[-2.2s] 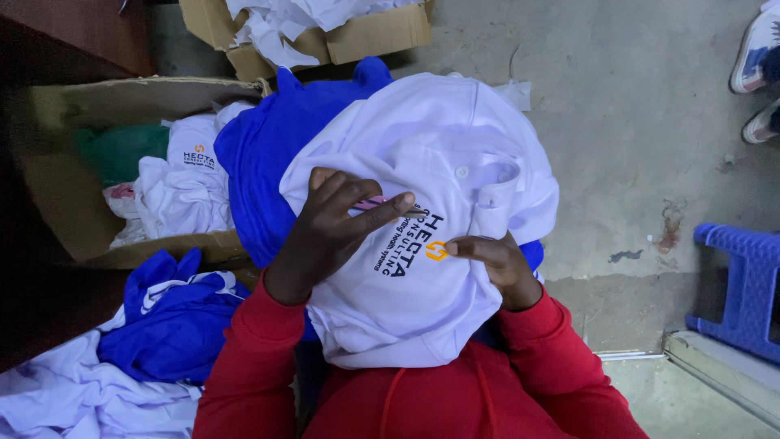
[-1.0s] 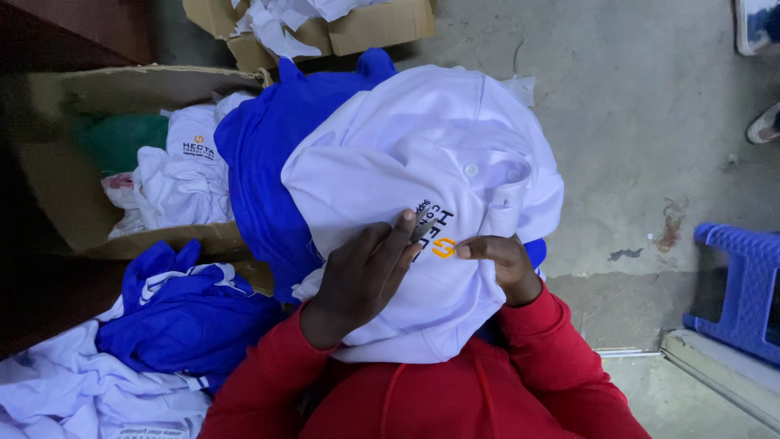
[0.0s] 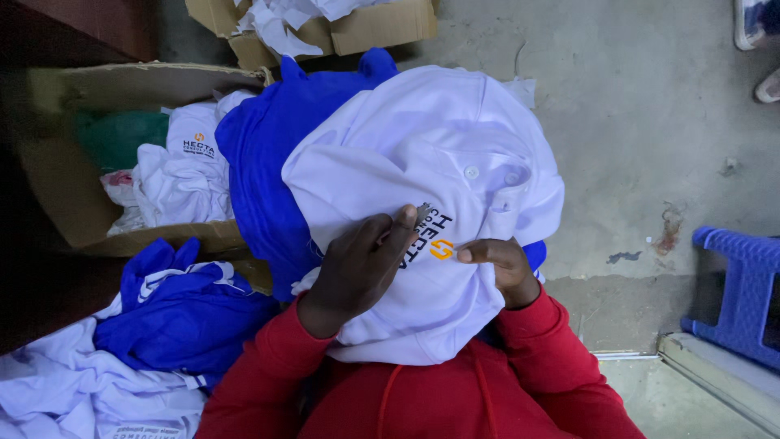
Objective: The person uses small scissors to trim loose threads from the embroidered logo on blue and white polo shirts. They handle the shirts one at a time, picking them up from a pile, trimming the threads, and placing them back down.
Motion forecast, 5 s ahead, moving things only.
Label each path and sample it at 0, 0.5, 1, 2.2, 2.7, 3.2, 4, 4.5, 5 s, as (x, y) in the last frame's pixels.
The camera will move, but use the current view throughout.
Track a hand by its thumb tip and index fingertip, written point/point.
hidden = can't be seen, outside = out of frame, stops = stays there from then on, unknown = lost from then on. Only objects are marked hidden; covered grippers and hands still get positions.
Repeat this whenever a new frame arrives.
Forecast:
small pink-handled thread scissors: (411, 226) (396, 223) (388, 216) (396, 210) (385, 223) (389, 226) (393, 229) (389, 224) (381, 225)
left hand: (410, 246)/(420, 219) (400, 244)/(405, 214) (382, 234)/(400, 211) (389, 218)/(405, 208) (379, 239)/(396, 211) (381, 247)/(400, 220) (384, 246)/(403, 222) (380, 236)/(399, 218) (377, 243)/(389, 214)
right hand: (470, 265)/(454, 232) (474, 237)/(454, 221) (485, 222)/(466, 217) (481, 224)/(461, 217) (465, 250)/(460, 239) (463, 255)/(457, 246) (467, 259)/(460, 249) (469, 255)/(458, 249) (471, 254)/(465, 253)

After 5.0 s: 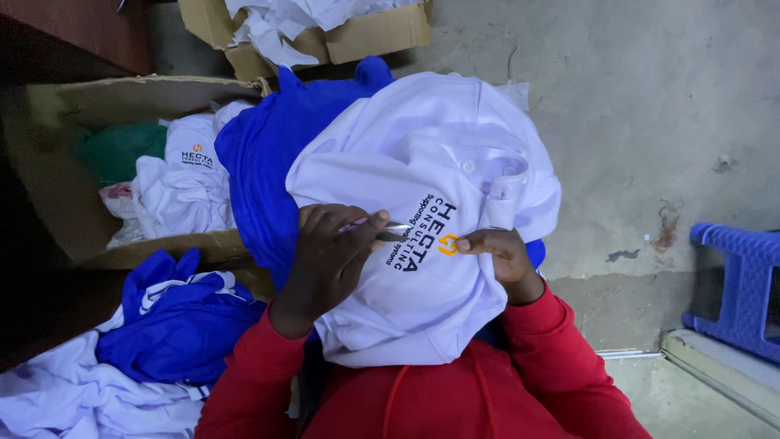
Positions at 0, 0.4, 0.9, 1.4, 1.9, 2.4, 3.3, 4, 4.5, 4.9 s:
left hand: (379, 247)/(392, 218) (381, 247)/(395, 222) (379, 240)/(398, 223) (382, 253)/(397, 229) (382, 258)/(397, 233) (379, 240)/(396, 237) (381, 239)/(399, 237) (381, 242)/(398, 230) stops
right hand: (472, 256)/(466, 256) (479, 256)/(470, 255) (485, 256)/(476, 253) (473, 257)/(467, 253) (475, 252)/(467, 248) (478, 246)/(471, 241) (477, 249)/(471, 248) (484, 252)/(474, 241) (476, 248)/(470, 245) (485, 250)/(477, 244)

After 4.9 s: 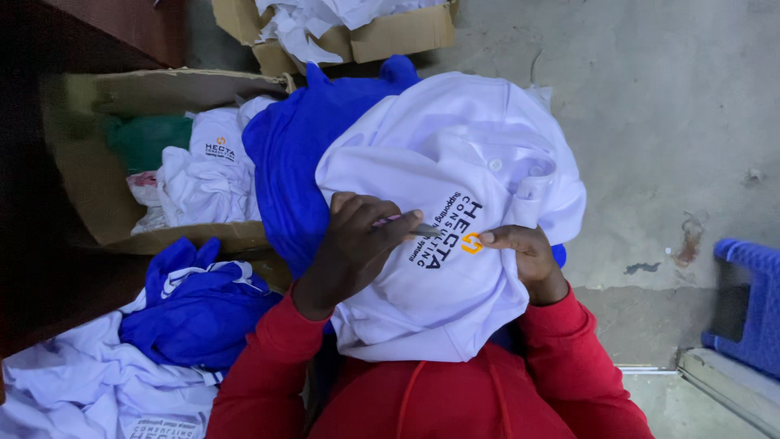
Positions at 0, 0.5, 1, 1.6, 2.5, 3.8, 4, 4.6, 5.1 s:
small pink-handled thread scissors: (412, 227) (407, 241) (409, 239) (413, 233) (414, 228) (407, 233) (406, 233) (397, 240) (489, 326)
left hand: (408, 241)/(425, 226) (401, 258)/(416, 240) (402, 254)/(416, 238) (406, 249)/(422, 234) (403, 239)/(419, 234) (404, 250)/(416, 234) (405, 248)/(414, 234) (399, 263)/(411, 231) (474, 346)/(498, 319)
right hand: (503, 251)/(496, 245) (497, 246)/(482, 231) (501, 244)/(485, 227) (502, 243)/(483, 227) (494, 245)/(473, 227) (502, 240)/(472, 225) (498, 242)/(464, 223) (490, 237)/(468, 208) (526, 174)/(496, 145)

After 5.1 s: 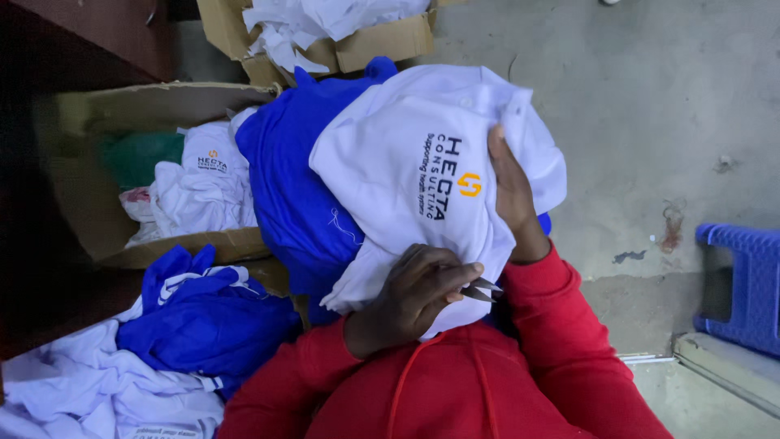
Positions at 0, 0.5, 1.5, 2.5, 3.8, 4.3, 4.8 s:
small pink-handled thread scissors: (473, 287) (475, 346) (399, 216) (406, 212) stops
left hand: (461, 306)/(480, 279) (484, 344)/(497, 323) (401, 239)/(413, 205) (405, 226)/(418, 216) (406, 232)/(416, 213) (406, 229)/(422, 217) (405, 223)/(420, 218)
right hand: (499, 151)/(470, 128) (457, 245)/(460, 208) (466, 244)/(463, 229) (477, 238)/(471, 233) stops

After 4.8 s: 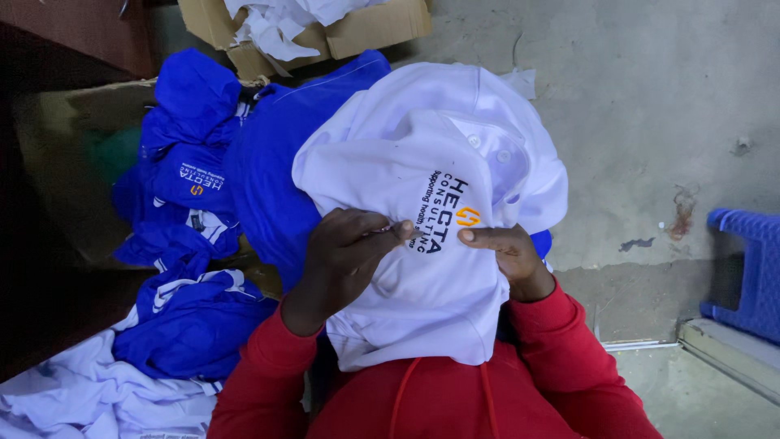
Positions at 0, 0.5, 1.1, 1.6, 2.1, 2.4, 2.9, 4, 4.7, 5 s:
small pink-handled thread scissors: (399, 232) (400, 234) (402, 233) (402, 230) (402, 230) (401, 229) (393, 248) (400, 242) (412, 278) (416, 277)
left hand: (395, 245)/(410, 239) (405, 254)/(416, 229) (402, 250)/(418, 232) (395, 244)/(413, 234) (397, 245)/(417, 231) (393, 244)/(414, 233) (395, 263)/(404, 243) (399, 255)/(409, 249) (416, 291)/(411, 265) (420, 291)/(412, 265)
right hand: (478, 248)/(468, 236) (439, 247)/(435, 204) (462, 247)/(457, 233) (457, 255)/(453, 231) (461, 239)/(451, 209) (458, 247)/(451, 227) (470, 242)/(466, 225) (478, 230)/(469, 219) (472, 255)/(472, 229) (473, 254)/(471, 229)

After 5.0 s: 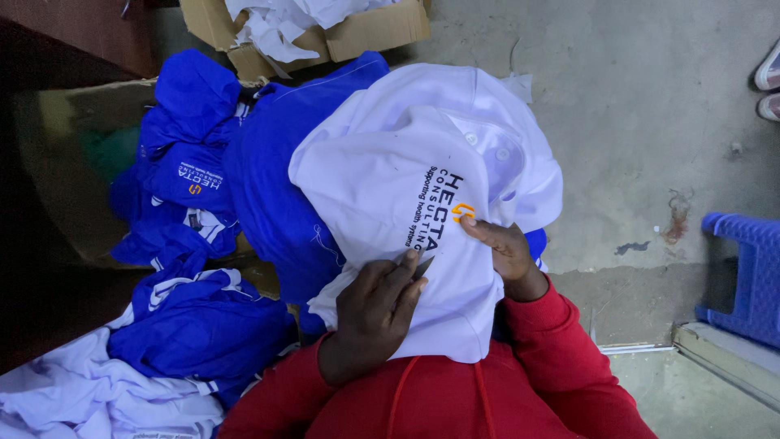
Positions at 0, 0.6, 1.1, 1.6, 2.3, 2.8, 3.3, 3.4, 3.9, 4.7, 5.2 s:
small pink-handled thread scissors: (416, 272) (410, 267) (410, 262) (405, 239) (406, 241) (407, 236) (405, 234) (413, 234) (418, 236) (417, 234) (414, 230)
left hand: (420, 286)/(412, 259) (414, 281)/(408, 259) (410, 278)/(410, 257) (400, 255)/(415, 237) (406, 258)/(418, 241) (411, 252)/(417, 235) (411, 249)/(415, 225) (417, 251)/(420, 228) (421, 254)/(427, 230) (419, 252)/(425, 229) (413, 244)/(422, 229)
right hand: (472, 253)/(470, 228) (470, 255)/(472, 229) (467, 257)/(471, 229) (438, 252)/(437, 198) (436, 254)/(434, 203) (435, 253)/(432, 204) (434, 254)/(430, 211) (436, 254)/(434, 211) (443, 253)/(442, 213) (439, 255)/(439, 212) (438, 255)/(439, 205)

